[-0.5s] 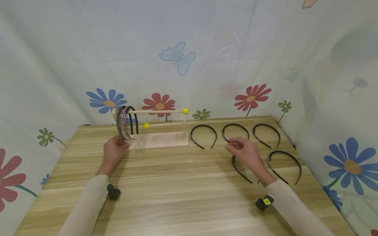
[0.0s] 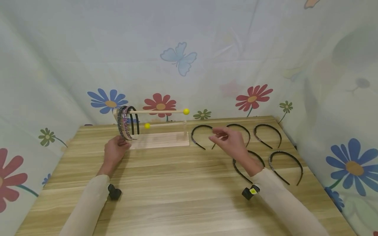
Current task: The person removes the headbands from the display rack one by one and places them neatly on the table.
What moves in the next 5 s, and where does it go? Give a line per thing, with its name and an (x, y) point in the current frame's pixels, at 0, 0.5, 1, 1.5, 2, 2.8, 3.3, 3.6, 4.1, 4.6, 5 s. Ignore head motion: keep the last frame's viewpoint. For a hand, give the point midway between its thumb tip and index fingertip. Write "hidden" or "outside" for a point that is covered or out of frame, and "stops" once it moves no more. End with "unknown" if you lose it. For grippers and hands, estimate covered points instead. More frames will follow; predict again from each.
black toothed headband with pink decoration: (132, 122) (132, 122) (132, 122) (132, 122) (132, 122) (131, 121) (131, 121) (132, 121) (139, 119) (146, 116) (150, 114)
right hand: (207, 134) (185, 127) (158, 125) (140, 123) (129, 125) (125, 126) (125, 127) (127, 126) (134, 125) (141, 123) (146, 121)

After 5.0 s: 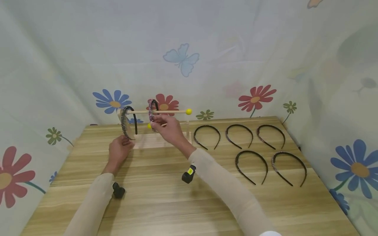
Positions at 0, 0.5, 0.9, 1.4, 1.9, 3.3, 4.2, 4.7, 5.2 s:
black toothed headband with pink decoration: (154, 114) (158, 109) (162, 105) (175, 103) (185, 102) (200, 119) (207, 141) (212, 152) (212, 158)
right hand: (149, 121) (153, 117) (158, 114) (169, 111) (176, 110) (188, 122) (192, 140) (195, 148) (195, 153)

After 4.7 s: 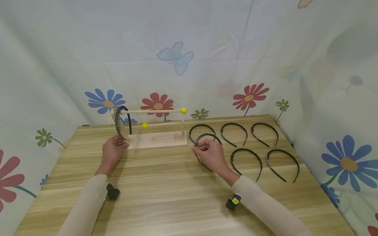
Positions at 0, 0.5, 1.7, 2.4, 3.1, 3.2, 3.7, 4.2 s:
black toothed headband with pink decoration: (207, 151) (208, 156) (208, 164) stops
right hand: (191, 147) (191, 152) (189, 159) (190, 159) (186, 144) (184, 141) (167, 128) (148, 124)

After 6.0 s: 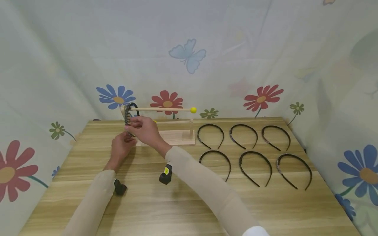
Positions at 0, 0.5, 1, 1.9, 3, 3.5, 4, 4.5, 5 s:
black toothed headband with silver decoration: (132, 119) (132, 119) (133, 117) (139, 107) (161, 103) (175, 103) (186, 103) (190, 108) (188, 117)
right hand: (126, 123) (125, 124) (128, 123) (133, 115) (154, 110) (167, 109) (177, 109) (179, 111) (176, 120)

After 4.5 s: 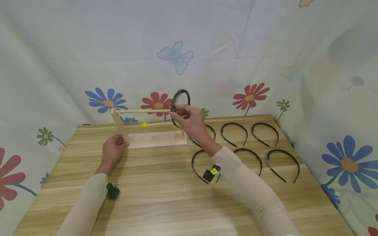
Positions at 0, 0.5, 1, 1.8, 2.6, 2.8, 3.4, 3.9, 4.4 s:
black toothed headband with silver decoration: (180, 108) (178, 117) (178, 125) (175, 145) (175, 157) (174, 159) (171, 164) (170, 167) (171, 168)
right hand: (169, 112) (166, 120) (164, 129) (160, 144) (156, 153) (154, 155) (152, 161) (152, 164) (152, 165)

